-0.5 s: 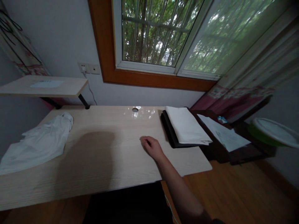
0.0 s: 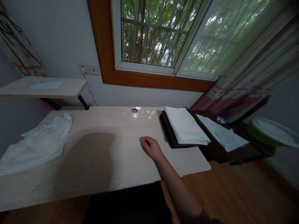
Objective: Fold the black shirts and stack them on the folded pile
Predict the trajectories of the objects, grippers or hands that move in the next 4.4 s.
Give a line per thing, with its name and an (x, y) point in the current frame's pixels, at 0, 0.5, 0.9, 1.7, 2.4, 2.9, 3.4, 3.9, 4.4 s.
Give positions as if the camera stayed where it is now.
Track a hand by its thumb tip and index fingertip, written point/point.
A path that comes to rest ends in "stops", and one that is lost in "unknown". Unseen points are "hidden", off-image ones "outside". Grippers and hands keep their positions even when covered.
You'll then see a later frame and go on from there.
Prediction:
white shirt: (185, 126) (185, 126) (185, 126) (185, 126) (187, 124) (178, 120) (152, 129) (130, 136) (116, 131)
right hand: (144, 142)/(140, 141) (143, 152)/(141, 154) (145, 169)/(143, 173) (171, 136)/(172, 128) (181, 136)/(182, 130) (184, 121)/(184, 119) unknown

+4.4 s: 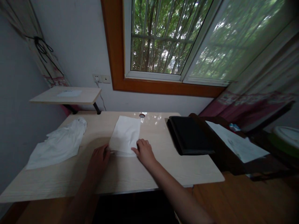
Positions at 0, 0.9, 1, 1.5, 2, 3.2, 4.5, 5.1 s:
right hand: (133, 149)/(136, 147) (135, 157)/(134, 148) (136, 156)/(134, 148) (141, 152)/(138, 145) (141, 152)/(138, 145) (141, 152)/(138, 144) (141, 153)/(138, 147) (142, 157)/(139, 150)

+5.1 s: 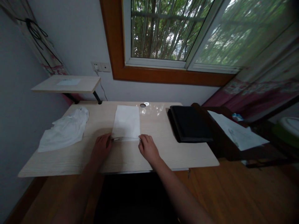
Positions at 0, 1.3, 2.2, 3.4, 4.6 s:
white shirt: (127, 123) (127, 122) (136, 123) (125, 129) (131, 129)
left hand: (110, 141)/(112, 135) (111, 136)/(114, 133) (128, 139)/(127, 130) (111, 145)/(113, 140) (113, 126)/(108, 118)

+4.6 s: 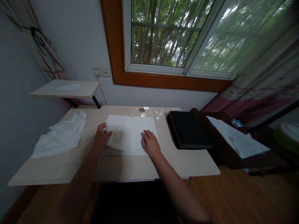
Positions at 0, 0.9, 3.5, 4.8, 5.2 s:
white shirt: (129, 134) (127, 132) (114, 134) (120, 135) (125, 138)
left hand: (111, 131)/(106, 123) (133, 144)/(135, 137) (66, 138)/(59, 130) (102, 136)/(101, 136) (110, 139)/(109, 135)
right hand: (144, 139)/(141, 134) (150, 134)/(149, 129) (153, 143)/(151, 136) (140, 149)/(138, 138) (159, 128)/(154, 123)

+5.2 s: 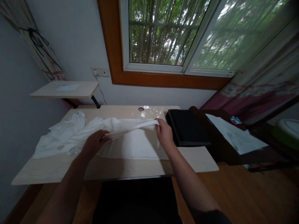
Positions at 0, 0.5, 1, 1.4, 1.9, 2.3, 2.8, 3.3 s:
white shirt: (124, 137) (130, 132) (131, 134) (129, 132) (129, 136) (127, 139) (136, 134) (132, 120)
left hand: (109, 138)/(108, 134) (91, 123)/(91, 120) unknown
right hand: (158, 126)/(153, 121) (179, 106)/(175, 103) (165, 111)/(164, 105) (138, 130)/(135, 128) (141, 130)/(141, 126) (129, 142)/(123, 137) (152, 101)/(149, 100) (140, 93)/(135, 93)

